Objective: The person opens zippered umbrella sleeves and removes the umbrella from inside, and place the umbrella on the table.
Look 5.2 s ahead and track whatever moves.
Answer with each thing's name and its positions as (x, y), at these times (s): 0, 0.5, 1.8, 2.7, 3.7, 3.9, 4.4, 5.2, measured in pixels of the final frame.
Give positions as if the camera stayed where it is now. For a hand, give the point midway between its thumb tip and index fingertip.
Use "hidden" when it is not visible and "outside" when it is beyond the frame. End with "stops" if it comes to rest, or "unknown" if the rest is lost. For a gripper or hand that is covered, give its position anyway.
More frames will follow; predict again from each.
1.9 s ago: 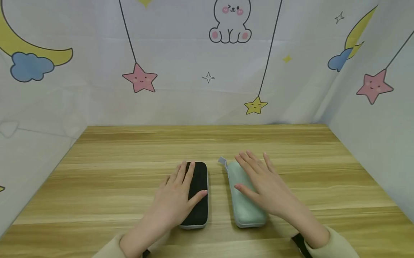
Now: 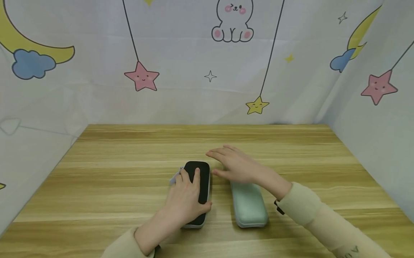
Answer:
right hand: (206, 161) (204, 162) (195, 161) (189, 162) (189, 162) stops

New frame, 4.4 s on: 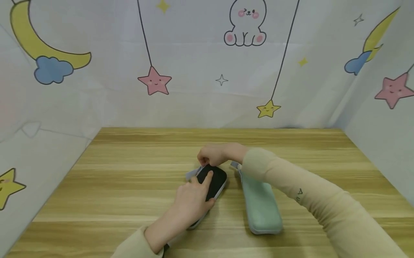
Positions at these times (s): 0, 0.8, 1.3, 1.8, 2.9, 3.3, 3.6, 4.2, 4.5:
right hand: (205, 163) (204, 164) (207, 164) (207, 165) (215, 166) (216, 167) stops

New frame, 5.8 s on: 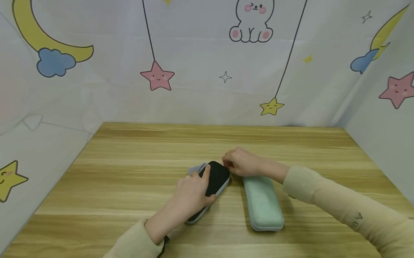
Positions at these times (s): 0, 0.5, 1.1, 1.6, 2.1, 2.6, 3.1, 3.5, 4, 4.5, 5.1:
right hand: (224, 168) (226, 169) (228, 169) (229, 171) (230, 172) (230, 173) (230, 173) (230, 173) (231, 175) (230, 178) (232, 180)

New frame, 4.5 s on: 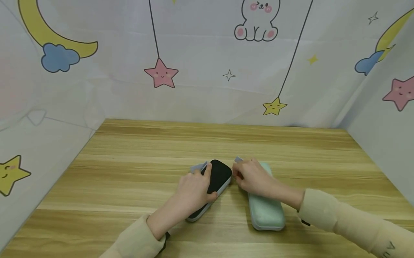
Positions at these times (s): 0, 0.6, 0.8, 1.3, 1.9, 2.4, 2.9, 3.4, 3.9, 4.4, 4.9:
right hand: (232, 177) (234, 179) (233, 180) (234, 181) (232, 181) (231, 181) (229, 182) (228, 183) stops

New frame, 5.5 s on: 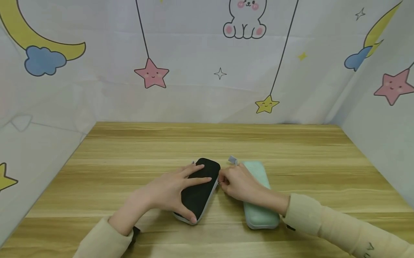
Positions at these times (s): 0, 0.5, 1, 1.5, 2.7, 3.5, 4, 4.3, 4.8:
black zippered umbrella case: (198, 190) (197, 189) (198, 189) (199, 188) (202, 185) stops

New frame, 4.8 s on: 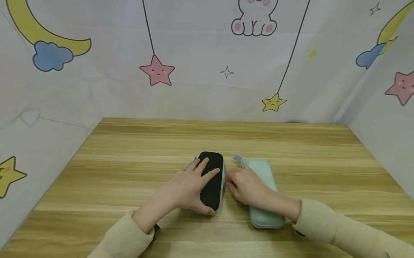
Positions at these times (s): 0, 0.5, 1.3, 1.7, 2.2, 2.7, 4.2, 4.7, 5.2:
left hand: (214, 188) (215, 187) (218, 186) (219, 185) (219, 185) (219, 185) (211, 178) stops
right hand: (226, 184) (226, 187) (229, 191) (229, 192) (230, 193) (230, 196) (228, 193) (229, 193) (232, 194)

